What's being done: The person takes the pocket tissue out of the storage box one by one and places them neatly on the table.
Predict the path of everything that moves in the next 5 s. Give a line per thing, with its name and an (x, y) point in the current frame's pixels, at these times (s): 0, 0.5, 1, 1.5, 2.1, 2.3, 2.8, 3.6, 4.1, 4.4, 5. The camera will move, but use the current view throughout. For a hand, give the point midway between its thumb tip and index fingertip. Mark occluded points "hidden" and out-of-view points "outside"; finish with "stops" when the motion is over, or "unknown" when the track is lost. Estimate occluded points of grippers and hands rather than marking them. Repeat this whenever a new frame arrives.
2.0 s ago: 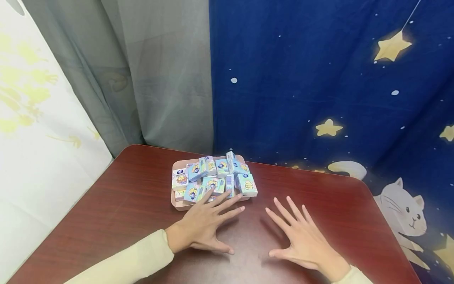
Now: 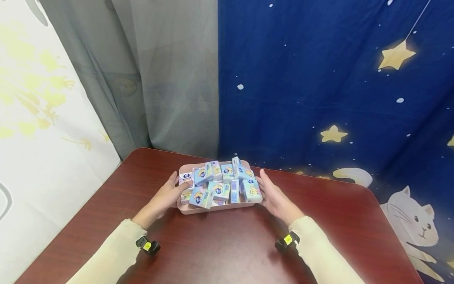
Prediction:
pink tray of tissue packs: (217, 188) (221, 196) (229, 213) (235, 227) (238, 237) stops
light blue pocket tissue pack: (252, 190) (258, 204) (268, 229) (277, 250) (281, 267) (281, 267) (281, 268) (294, 270) (308, 248) (307, 224) (295, 204)
light blue pocket tissue pack: (246, 174) (253, 185) (264, 205) (273, 222) (277, 235) stops
light blue pocket tissue pack: (237, 166) (245, 175) (257, 192) (266, 205) (271, 215) stops
light blue pocket tissue pack: (235, 191) (240, 204) (248, 226) (254, 245) (257, 260) stops
left hand: (178, 179) (184, 185) (190, 197) (195, 204) (198, 210) (197, 209) (203, 199) (206, 195) (207, 197) (207, 198) (202, 201)
right hand: (254, 175) (262, 186) (272, 202) (278, 221) (279, 247) (279, 251) (282, 252) (291, 257) (304, 246) (304, 223) (295, 204)

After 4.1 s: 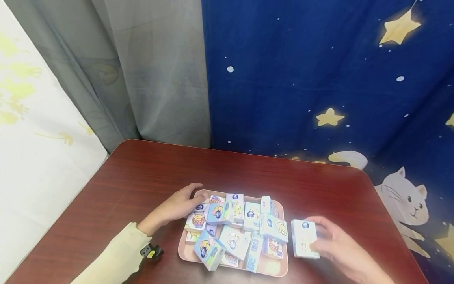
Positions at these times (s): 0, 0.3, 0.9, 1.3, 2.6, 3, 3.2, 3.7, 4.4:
light blue pocket tissue pack: (306, 238) (304, 214) (291, 194) (287, 189) stops
left hand: (200, 191) (201, 193) (195, 196) stops
right hand: (301, 236) (301, 213) (291, 193) (288, 188) (285, 197) (273, 223) (272, 230) (269, 229) (276, 229)

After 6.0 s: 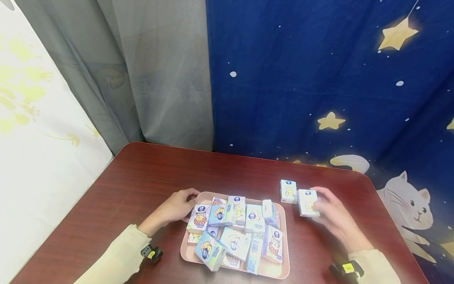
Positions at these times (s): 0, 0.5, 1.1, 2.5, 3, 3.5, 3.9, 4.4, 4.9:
light blue pocket tissue pack: (308, 203) (311, 197) (307, 194) stops
right hand: (306, 199) (311, 194) (309, 190) (308, 191) (306, 192) (286, 201) (272, 206) (270, 214) (272, 217)

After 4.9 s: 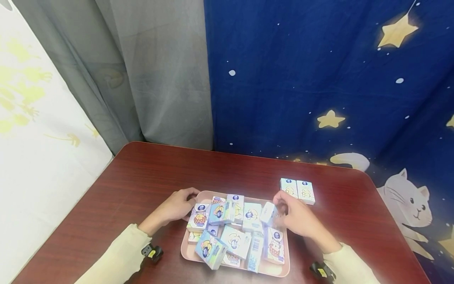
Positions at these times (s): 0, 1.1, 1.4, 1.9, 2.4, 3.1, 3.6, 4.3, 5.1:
light blue pocket tissue pack: (270, 214) (277, 202) (282, 199) (290, 196) (303, 188) (320, 188) (324, 191) (323, 194) (321, 193)
right hand: (272, 215) (276, 201) (282, 196) (290, 193) (304, 186) (321, 188) (326, 191) stops

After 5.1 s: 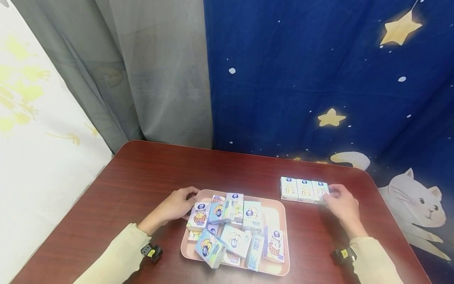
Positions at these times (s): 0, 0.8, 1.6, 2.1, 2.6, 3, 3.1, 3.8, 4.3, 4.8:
light blue pocket tissue pack: (255, 251) (255, 251) (255, 251) (255, 252) (258, 249) (261, 233) (263, 229) (288, 220) (300, 211) (315, 203)
right hand: (326, 192) (309, 194) (257, 244) (249, 256) (256, 249) (262, 235) (263, 230) (281, 213) (296, 209) (310, 199)

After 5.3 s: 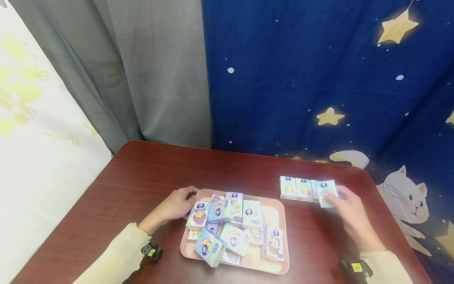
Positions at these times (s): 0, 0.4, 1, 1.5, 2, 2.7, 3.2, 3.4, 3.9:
light blue pocket tissue pack: (327, 194) (337, 190) (340, 191) (339, 192) (340, 193) (337, 194) stops
right hand: (323, 192) (335, 190) (339, 192) (341, 192) (344, 192) (342, 195) (340, 196) (341, 195) (339, 191)

